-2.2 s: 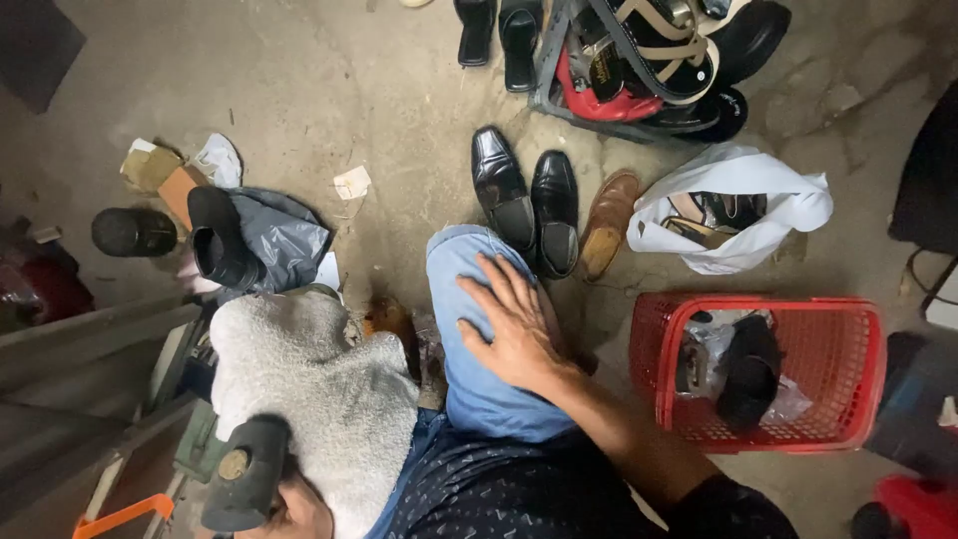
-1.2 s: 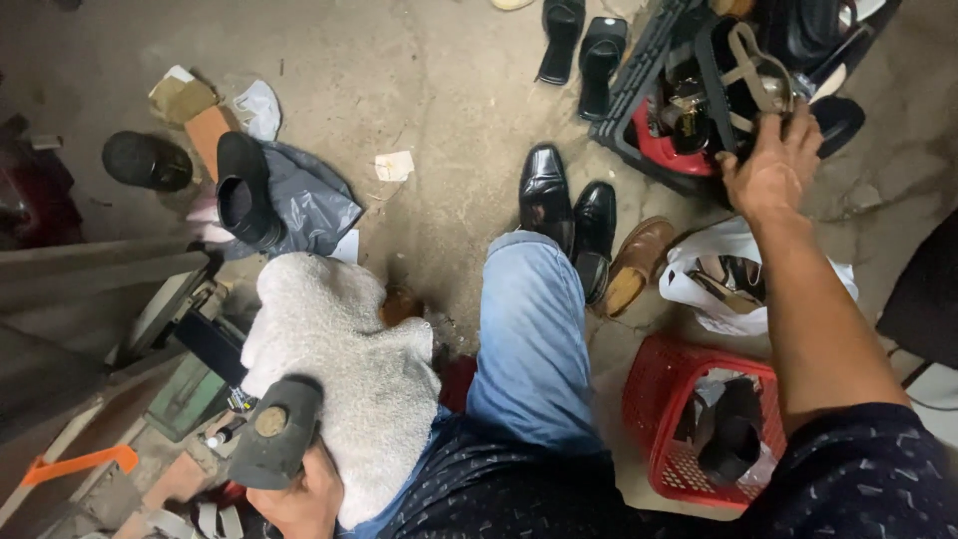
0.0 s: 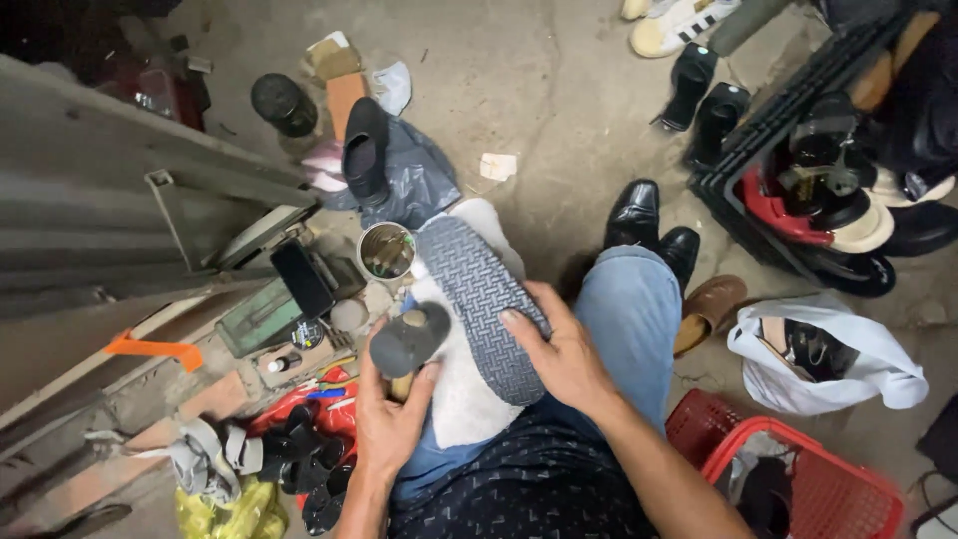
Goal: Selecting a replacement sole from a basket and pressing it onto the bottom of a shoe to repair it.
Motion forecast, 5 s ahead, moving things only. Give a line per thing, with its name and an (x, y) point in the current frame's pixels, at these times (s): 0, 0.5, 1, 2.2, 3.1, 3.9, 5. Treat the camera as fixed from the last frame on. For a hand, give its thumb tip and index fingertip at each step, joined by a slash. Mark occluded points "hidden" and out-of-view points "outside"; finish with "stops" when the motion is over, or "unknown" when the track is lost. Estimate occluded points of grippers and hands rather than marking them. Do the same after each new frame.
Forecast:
black rubber mallet: (409, 343) (410, 328) (412, 329) (421, 301) (389, 262) (404, 293) (431, 323)
sandal with patterned dark sole and beige straps: (482, 307) (471, 290) (482, 313) stops
left hand: (433, 368)/(388, 321) (427, 353)/(373, 298) (427, 359)/(365, 306) (442, 325)/(382, 275) (415, 288)/(349, 233) (428, 319)/(364, 267) (444, 357)/(396, 297)

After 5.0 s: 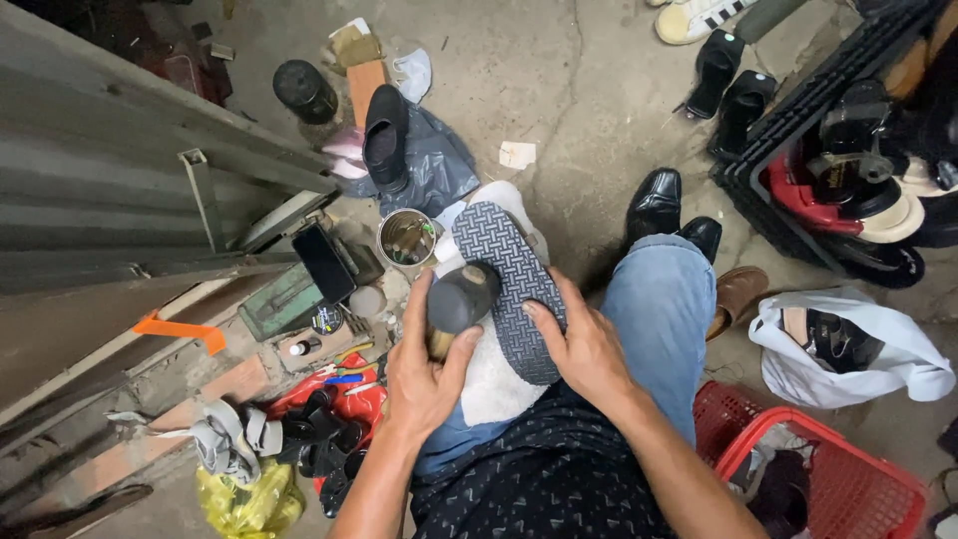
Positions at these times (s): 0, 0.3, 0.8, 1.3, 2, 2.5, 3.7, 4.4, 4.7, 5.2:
sandal with patterned dark sole and beige straps: (512, 290) (511, 288) (511, 282) (521, 245) (553, 224) (555, 222) (553, 228) (551, 262) (549, 279) (534, 298)
left hand: (473, 335)/(427, 274) (469, 348)/(417, 293) (463, 336)/(409, 276) (484, 339)/(441, 283) (473, 342)/(415, 290) (465, 337)/(399, 284) (481, 333)/(435, 280) (465, 343)/(400, 296) (472, 340)/(415, 290) (481, 343)/(432, 288)
right hand: (525, 306)/(544, 269) (535, 307)/(543, 268) (524, 299)/(529, 274) (527, 277)/(543, 264) (550, 265)/(570, 265) (531, 267)/(548, 241) (588, 182)/(603, 160) (610, 257)/(627, 255) (587, 306)/(606, 271) (568, 347)/(577, 330)

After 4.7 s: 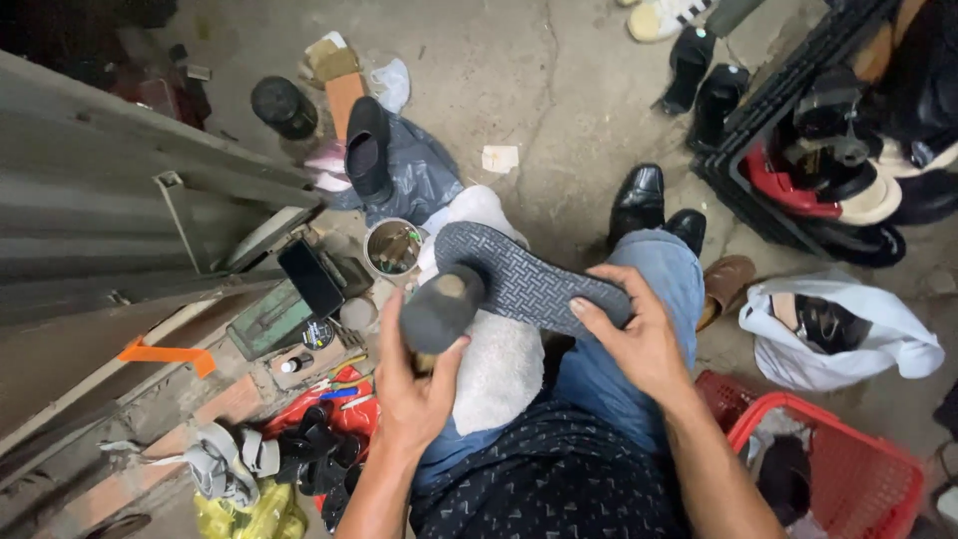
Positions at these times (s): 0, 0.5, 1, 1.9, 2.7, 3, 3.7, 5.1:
black rubber mallet: (442, 310) (449, 317) (424, 299) (421, 308) (417, 306) (419, 311) (432, 323) (451, 322)
sandal with patterned dark sole and beige straps: (531, 281) (519, 302) (481, 280) (484, 266) (483, 241) (496, 242) (513, 218) (561, 271)
left hand: (459, 348)/(398, 302) (468, 350)/(415, 298) (440, 325)/(383, 276) (436, 343)/(362, 291) (436, 338)/(361, 288) (449, 341)/(381, 290) (456, 346)/(393, 301) (468, 353)/(420, 300)
right hand: (571, 306)/(587, 270) (556, 348)/(564, 330) (500, 323)/(522, 310) (495, 318)/(518, 297) (485, 254)/(510, 251) (501, 248)/(511, 248) (516, 234)/(525, 240) (542, 327)/(545, 314)

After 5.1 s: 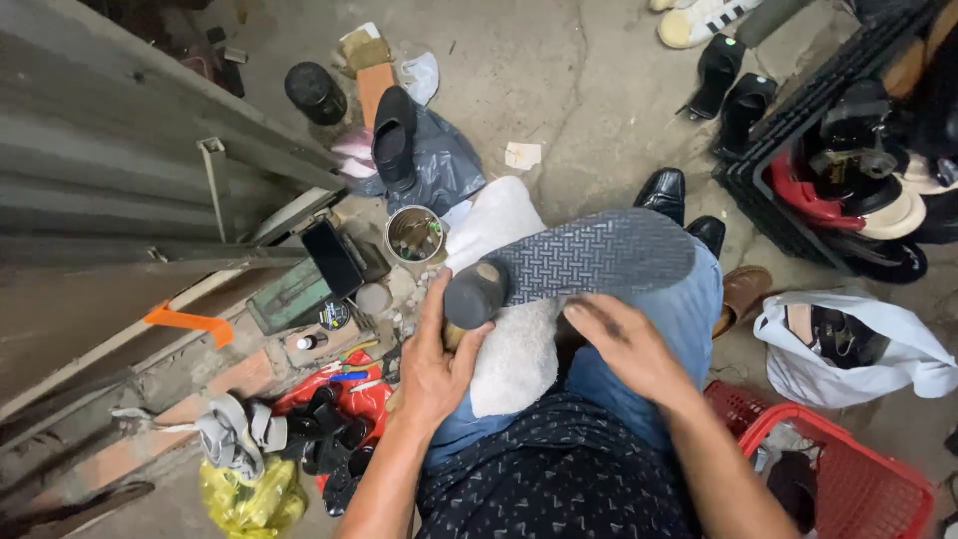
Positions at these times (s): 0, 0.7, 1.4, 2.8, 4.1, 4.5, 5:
black rubber mallet: (474, 296) (477, 296) (451, 281) (444, 293) (462, 306) (448, 290) (471, 295)
sandal with patterned dark sole and beige straps: (587, 256) (566, 293) (546, 310) (517, 242) (549, 210) stops
left hand: (489, 328)/(446, 273) (489, 330)/(451, 275) (469, 303)/(408, 254) (455, 318)/(398, 263) (484, 337)/(437, 279) (467, 317)/(420, 262) (484, 325)/(442, 272)
right hand: (565, 308)/(566, 298) (557, 294)/(574, 268) (540, 294)/(549, 272) (520, 221)/(543, 217) (541, 208)/(570, 196) (538, 219)/(569, 204) (623, 167)/(655, 145)

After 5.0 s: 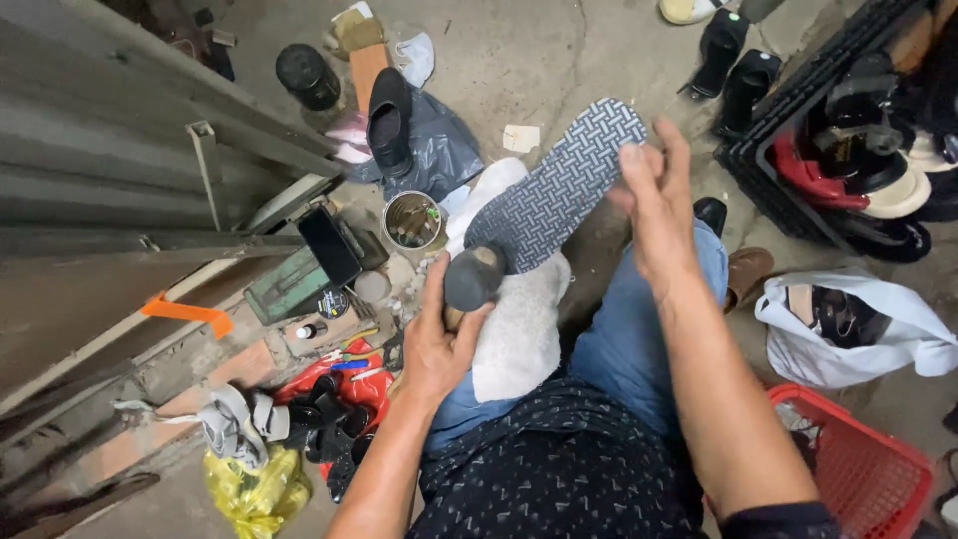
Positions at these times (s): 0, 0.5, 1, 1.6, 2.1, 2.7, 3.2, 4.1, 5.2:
black rubber mallet: (473, 280) (469, 285) (475, 270) (475, 258) (476, 261) (472, 254) (466, 259) (469, 261) (454, 264)
sandal with patterned dark sole and beige straps: (555, 189) (563, 226) (576, 251) (568, 264) (570, 271) (561, 286) (551, 284) (517, 245) (518, 253)
left hand: (487, 310)/(444, 258) (484, 316)/(426, 257) (496, 303)/(446, 239) (490, 288)/(445, 229) (495, 286)/(445, 231) (488, 282)/(440, 223) (484, 285)/(432, 221) (484, 283)/(431, 222) (471, 288)/(401, 227)
right hand: (628, 146)/(660, 123) (604, 221)/(640, 198) (616, 248)/(625, 216) (614, 271)/(622, 265) (604, 281)/(622, 256) (587, 322)/(590, 271) (577, 323)/(586, 277) (535, 292)/(551, 244) (526, 248)/(544, 242)

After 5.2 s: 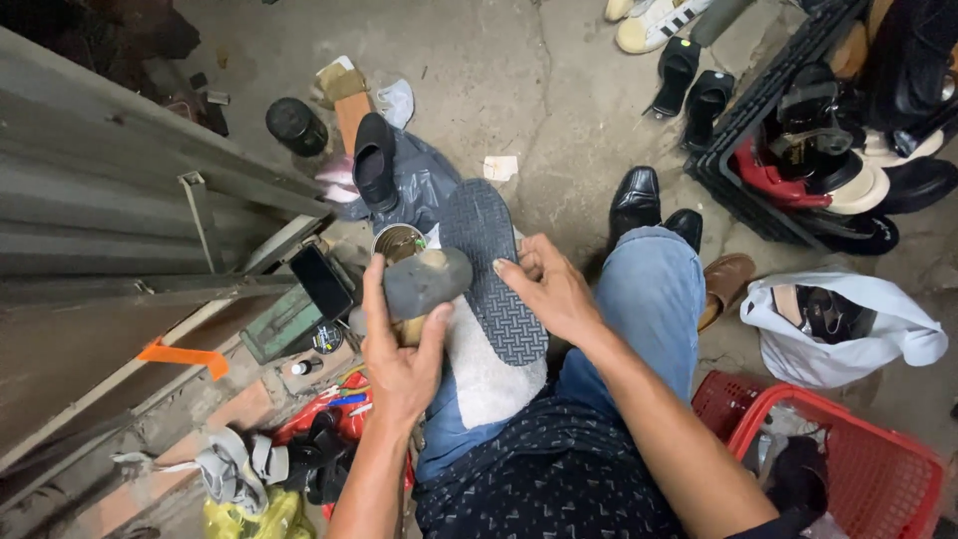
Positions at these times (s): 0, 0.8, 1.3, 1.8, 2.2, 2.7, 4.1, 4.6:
black rubber mallet: (425, 284) (426, 285) (441, 306) (454, 318) (459, 321) (437, 327) (438, 289) (458, 290)
sandal with patterned dark sole and beige straps: (493, 273) (487, 243) (487, 243) (486, 227) (489, 226) (511, 201) (513, 267) (500, 288)
left hand: (444, 307)/(372, 253) (451, 310)/(381, 255) (470, 330)/(403, 282) (475, 347)/(422, 298) (478, 353)/(430, 299) (462, 353)/(377, 316) (462, 314)/(386, 273) (478, 320)/(419, 266)
right hand: (498, 267)/(517, 261) (495, 234)/(515, 251) (497, 235)/(518, 253) (497, 226)/(512, 245) (452, 203)/(504, 162) (513, 185)/(568, 164) (583, 267)/(579, 279) (548, 318)/(548, 324)

